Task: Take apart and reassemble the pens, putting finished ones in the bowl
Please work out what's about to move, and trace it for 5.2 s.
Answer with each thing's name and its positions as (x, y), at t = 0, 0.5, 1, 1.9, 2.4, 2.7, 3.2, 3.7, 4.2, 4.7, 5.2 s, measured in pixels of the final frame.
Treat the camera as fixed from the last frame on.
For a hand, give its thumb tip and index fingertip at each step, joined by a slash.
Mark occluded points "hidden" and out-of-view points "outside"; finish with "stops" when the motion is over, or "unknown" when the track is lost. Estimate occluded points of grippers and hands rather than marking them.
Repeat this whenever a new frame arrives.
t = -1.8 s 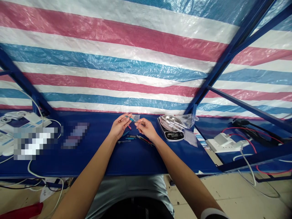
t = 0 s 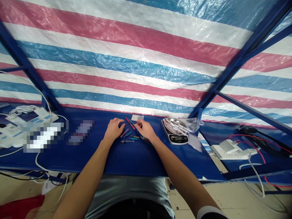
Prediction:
blue pen barrel: (135, 137) (135, 137) (135, 137) (135, 137) (144, 123) (147, 122) (148, 120) (147, 122) (145, 123) (139, 128) (142, 125)
thin pen refill: hidden hidden (145, 140) (145, 140) (145, 140) (145, 138) (132, 124) (132, 123) (132, 125) (134, 125) hidden
left hand: (125, 124)/(125, 121) (124, 123)/(125, 120) (124, 126)/(124, 121) (124, 124)/(125, 122) (139, 133)/(141, 131) (144, 140)/(147, 141) (132, 124)/(135, 123) (130, 125)/(134, 124) (131, 126)/(134, 126) (133, 127)/(133, 119) (132, 134)/(130, 135)
right hand: (135, 125)/(136, 123) (139, 127)/(138, 125) (140, 127)/(139, 127) (134, 140)/(135, 139) (144, 125)/(145, 125) (147, 122)/(148, 122) (150, 120)/(149, 119) (148, 121)/(147, 120) (146, 123)/(144, 122) (139, 129)/(138, 127) (141, 127)/(140, 125)

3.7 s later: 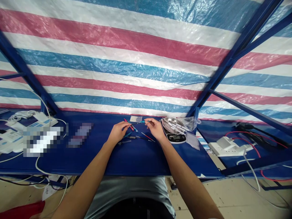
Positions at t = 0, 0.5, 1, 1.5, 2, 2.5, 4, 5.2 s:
blue pen barrel: (145, 122) (143, 124) (138, 128) (141, 126) (141, 125) (140, 128) (136, 127) (137, 125)
light blue pen grip section: (120, 133) (120, 133) (120, 133) (120, 133) (120, 133) (120, 128) (125, 124) (126, 123)
left hand: (129, 126)/(132, 125) (130, 127)/(133, 127) (131, 128)/(131, 120) (131, 135)/(129, 136) (123, 126)/(120, 127) (123, 127)/(123, 122) (130, 124)/(129, 121) (130, 125)/(127, 119)
right hand: (146, 122)/(145, 120) (144, 124)/(143, 123) (138, 130)/(136, 128) (139, 128)/(139, 126) (140, 128)/(139, 126) (139, 129)/(138, 128) (139, 124)/(139, 131) (138, 127)/(138, 126)

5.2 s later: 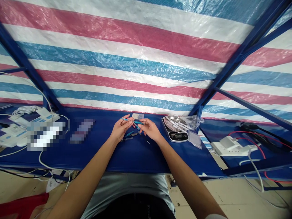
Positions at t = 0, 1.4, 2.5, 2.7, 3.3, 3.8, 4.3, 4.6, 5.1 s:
blue pen barrel: (139, 122) (146, 120) (137, 124) stops
pink pen grip section: (125, 131) (125, 131) (125, 128) (126, 127) (126, 128) (129, 126) (128, 124) (127, 123) (127, 121)
red pen refill: hidden (150, 134) hidden hidden (147, 131) (137, 125) (136, 122) (131, 117) (122, 109)
left hand: (132, 122)/(129, 116) (126, 118)/(125, 116) (130, 128)/(129, 124) (129, 128)/(130, 123) (129, 121)/(127, 119) (136, 127)/(135, 121) (136, 129)/(138, 121) (133, 124)/(132, 117) (128, 119)/(126, 114)
right hand: (140, 124)/(140, 124) (150, 116)/(151, 118) (141, 125)/(139, 125) (142, 128)/(142, 127) (149, 130)/(147, 131) (141, 125)/(139, 125) (139, 129)/(132, 125) (139, 126)/(133, 118) (137, 136)/(135, 135)

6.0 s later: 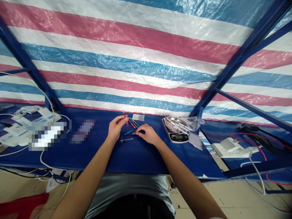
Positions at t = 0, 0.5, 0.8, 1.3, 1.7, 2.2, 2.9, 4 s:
pink pen grip section: (127, 122) (123, 122) (121, 125) (124, 124) (127, 126) (127, 125) (127, 123) (127, 122)
red pen refill: (125, 114) (120, 115) (123, 115) (130, 122) (132, 124) (132, 124) (131, 122) hidden
teal pen barrel: (130, 132) (130, 132) (130, 133) (145, 119) (144, 120) (141, 124) (139, 126) (139, 124)
left hand: (127, 119)/(126, 117) (121, 115)/(121, 115) (123, 116)/(123, 116) (132, 123)/(132, 121) (135, 127)/(136, 125) (135, 127)/(134, 124) (134, 125)/(132, 119) (134, 124)/(132, 118)
right hand: (137, 133)/(136, 133) (140, 128)/(137, 127) (130, 136)/(128, 135) (145, 120)/(144, 118) (145, 121)/(145, 119) (141, 127)/(141, 122) (140, 125)/(141, 125) (140, 126)/(139, 123)

